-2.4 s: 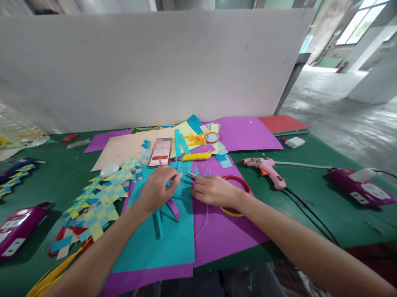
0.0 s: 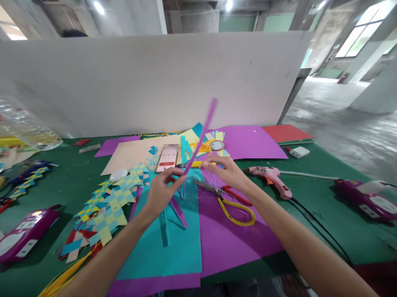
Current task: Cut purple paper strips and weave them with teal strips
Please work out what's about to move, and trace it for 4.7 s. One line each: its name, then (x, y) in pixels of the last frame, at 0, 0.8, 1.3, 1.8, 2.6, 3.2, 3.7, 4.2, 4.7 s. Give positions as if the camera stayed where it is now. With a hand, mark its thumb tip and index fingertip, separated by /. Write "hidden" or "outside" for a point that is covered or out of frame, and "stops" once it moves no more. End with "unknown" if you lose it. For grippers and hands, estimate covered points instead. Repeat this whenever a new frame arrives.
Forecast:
scissors with red and yellow handles: (223, 196) (223, 196) (223, 196) (223, 196) (223, 193) (227, 190) (234, 171) (226, 189) (226, 190)
long purple paper strip: (200, 142) (190, 200) (191, 175) (131, 163) (123, 217) (124, 228) (114, 224) (122, 222) (124, 223)
left hand: (186, 176)/(183, 176) (174, 166)/(183, 171) (198, 195)/(193, 204) (188, 180)/(189, 187) (198, 196)/(199, 200) (195, 186)/(192, 189) (192, 188)/(196, 188) (195, 193)/(197, 189) (193, 196)/(197, 193)
right hand: (203, 162)/(201, 169) (204, 169)/(196, 173) (206, 164)/(198, 158) (197, 184)/(198, 193) (226, 193)/(224, 192) (236, 197)/(227, 185) (228, 183)/(232, 165) (233, 187)/(221, 180) (235, 187)/(221, 180)

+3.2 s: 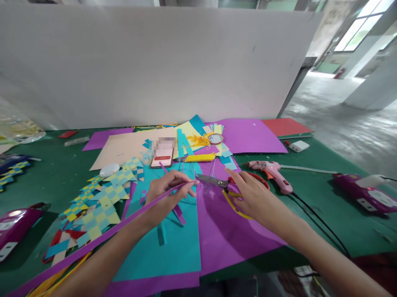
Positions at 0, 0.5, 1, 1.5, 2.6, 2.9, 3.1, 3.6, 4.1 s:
scissors with red and yellow handles: (228, 186) (237, 166) (227, 186) (227, 186) (226, 185) (226, 184) (225, 185) stops
long purple paper strip: (112, 232) (99, 228) (110, 225) (112, 227) (114, 233) (113, 234) (112, 230) (113, 233) (112, 233)
left hand: (193, 182)/(190, 186) (190, 185)/(194, 185) (193, 190)/(195, 186) (191, 193)/(195, 190) (191, 190)/(192, 185) stops
right hand: (235, 193)/(226, 181) (228, 178)/(233, 160) (233, 183)/(221, 176) (236, 183)/(221, 176) (237, 179)/(224, 174) (227, 183)/(223, 172) (226, 183)/(221, 174) (228, 184)/(219, 175) (231, 182)/(220, 176)

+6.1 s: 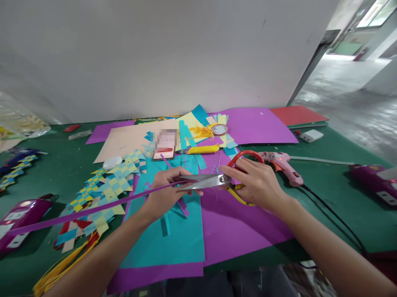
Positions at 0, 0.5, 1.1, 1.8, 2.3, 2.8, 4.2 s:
long purple paper strip: (109, 205) (109, 205) (109, 205) (110, 204) (118, 205) (123, 192) (137, 184)
left hand: (200, 184)/(196, 184) (199, 183)/(195, 186) (200, 182)/(195, 184) (200, 181)/(196, 183) (212, 192)/(210, 191) (199, 183)/(198, 183) (202, 183)/(201, 185)
right hand: (227, 180)/(222, 170) (230, 178)/(222, 170) (232, 178)/(222, 170) (227, 176)/(224, 167) (216, 192)/(211, 178) (229, 181)/(222, 172) (224, 183)/(223, 171)

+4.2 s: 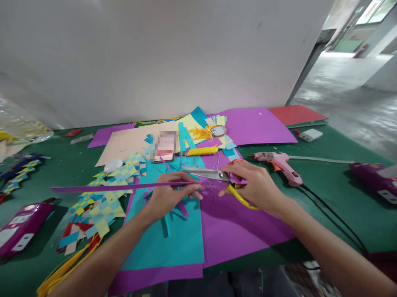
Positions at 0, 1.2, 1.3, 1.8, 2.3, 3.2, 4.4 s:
long purple paper strip: (136, 186) (139, 183) (139, 184) (140, 187) (145, 187) (151, 179) (152, 182)
right hand: (222, 184)/(221, 172) (217, 198)/(220, 177) (217, 196)/(219, 177) (219, 190)/(220, 177) (223, 185)/(221, 175) (220, 191)/(222, 174) (221, 185)/(222, 172)

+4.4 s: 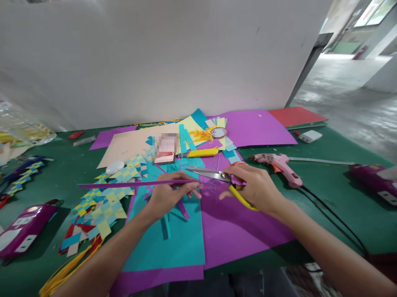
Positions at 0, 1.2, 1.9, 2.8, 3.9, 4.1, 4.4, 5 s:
long purple paper strip: (154, 183) (160, 177) (163, 177) (174, 173) (183, 173) (185, 170) (188, 176) (189, 175)
left hand: (199, 182)/(200, 186) (194, 179)/(194, 179) (193, 179)/(192, 183) (192, 177)/(194, 182) (195, 178)/(196, 185) (188, 172)/(190, 176) (192, 177)/(194, 181) (194, 177)/(196, 183)
right hand: (221, 186)/(223, 174) (220, 189)/(222, 175) (221, 189)/(223, 177) (218, 197)/(222, 175) (220, 187)/(223, 178) stops

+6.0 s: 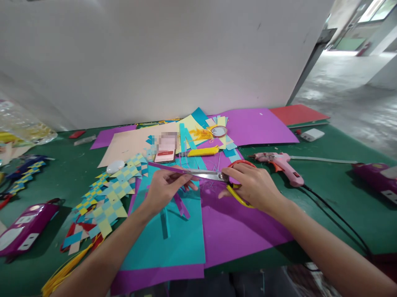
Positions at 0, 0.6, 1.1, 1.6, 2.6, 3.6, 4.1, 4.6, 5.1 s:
scissors with red and yellow handles: (223, 177) (224, 177) (224, 178) (228, 176) (233, 176) (265, 145) (258, 152) (227, 175) (233, 175)
long purple paper strip: (194, 174) (195, 175) (196, 175) (200, 179) (201, 180) (171, 147) (206, 172) (195, 179) (188, 177)
left hand: (192, 174)/(194, 178) (192, 175)/(195, 179) (193, 175)/(196, 181) (197, 178)/(198, 183) (195, 184)/(197, 170) (187, 168)/(188, 170) (196, 179)/(200, 180) (196, 183)/(198, 182) (190, 180)/(193, 177)
right hand: (221, 185)/(224, 175) (221, 185)/(225, 174) (221, 186)/(225, 177) (219, 188)/(221, 174) (225, 186)/(225, 180) (249, 154)/(254, 144) (239, 161)/(244, 152) (229, 177)/(223, 172) (232, 178)/(230, 167)

